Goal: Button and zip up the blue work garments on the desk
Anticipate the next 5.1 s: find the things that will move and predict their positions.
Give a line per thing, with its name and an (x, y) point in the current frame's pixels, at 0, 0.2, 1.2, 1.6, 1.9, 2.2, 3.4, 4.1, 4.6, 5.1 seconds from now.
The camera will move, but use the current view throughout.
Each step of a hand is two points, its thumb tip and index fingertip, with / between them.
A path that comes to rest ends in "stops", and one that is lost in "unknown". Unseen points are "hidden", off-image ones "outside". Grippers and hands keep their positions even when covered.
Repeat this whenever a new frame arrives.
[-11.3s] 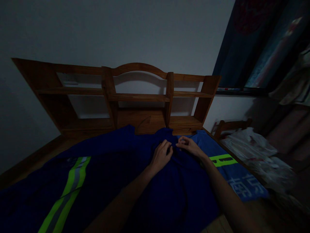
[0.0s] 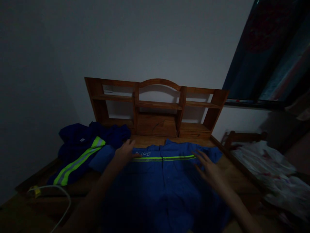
lighter blue button-up work shirt: (164, 186) (164, 187) (160, 162) (160, 167) (160, 168) (161, 168) (160, 171) stops
left hand: (138, 154)/(135, 141) (138, 159)/(136, 151) (162, 145)/(160, 146) (162, 146)/(160, 146) (163, 144)/(161, 145) (162, 143)/(159, 144) (161, 145)/(158, 143) (161, 143)/(159, 142) (161, 146)/(158, 143) (162, 147)/(159, 144)
right hand: (197, 166)/(193, 153) (188, 154)/(188, 144) (168, 143)/(166, 143) (165, 145)/(164, 145) (164, 147)/(164, 145) (163, 147)/(164, 144) (163, 147)/(161, 146) (163, 147)/(163, 148) (163, 146)/(163, 145) (163, 147)/(164, 146)

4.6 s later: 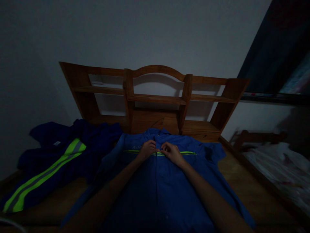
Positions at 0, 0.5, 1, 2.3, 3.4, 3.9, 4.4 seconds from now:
lighter blue button-up work shirt: (158, 183) (158, 184) (158, 184) (158, 171) (160, 179) stops
left hand: (160, 151)/(156, 145) (161, 152)/(157, 147) (161, 148)/(158, 146) (163, 154)/(163, 152) (162, 163)/(160, 161) (162, 163)/(162, 160) (162, 161)/(162, 157)
right hand: (162, 151)/(162, 149) (162, 152)/(164, 149) (162, 150)/(164, 148) (165, 155)/(164, 155) (164, 164)/(165, 159) (164, 165)/(164, 158) (164, 161)/(164, 157)

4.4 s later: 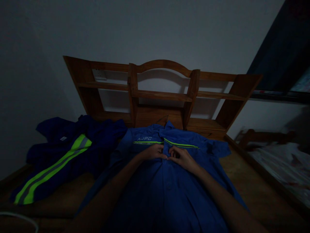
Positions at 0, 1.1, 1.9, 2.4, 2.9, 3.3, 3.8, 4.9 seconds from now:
lighter blue button-up work shirt: (165, 177) (165, 177) (165, 178) (172, 176) (173, 171) (174, 174) stops
left hand: (167, 159)/(167, 155) (167, 159)/(164, 157) (133, 171)/(138, 160) (142, 132)/(144, 130) (169, 146)/(171, 149) (174, 158)/(172, 155) (176, 160)/(172, 158) (173, 156)/(173, 154)
right hand: (169, 159)/(170, 155) (171, 155)/(170, 155) (209, 173)/(205, 166) (208, 134)/(205, 133) (182, 149)/(179, 148) (179, 157)/(177, 140) (179, 156)/(180, 136) (175, 157)/(176, 154)

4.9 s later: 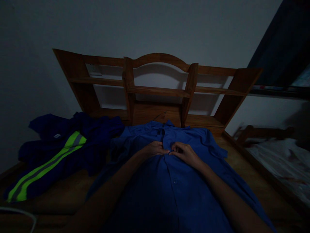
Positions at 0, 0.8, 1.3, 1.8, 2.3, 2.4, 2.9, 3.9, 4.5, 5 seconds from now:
left hand: (169, 152)/(170, 150) (168, 156)/(169, 153) (170, 155)/(168, 152) (169, 156)/(169, 153) (169, 160)/(169, 152) (170, 159)/(169, 152) (170, 155)/(169, 153) (173, 153)/(172, 147) (169, 152)/(166, 153) (166, 157)/(163, 159)
right hand: (172, 153)/(173, 151) (171, 156)/(173, 153) (172, 155)/(173, 153) (171, 158)/(173, 154) (171, 154)/(172, 154) (171, 153)/(172, 154) (175, 148)/(173, 149) (181, 135)/(179, 137) (169, 158)/(170, 153) (169, 157)/(170, 155)

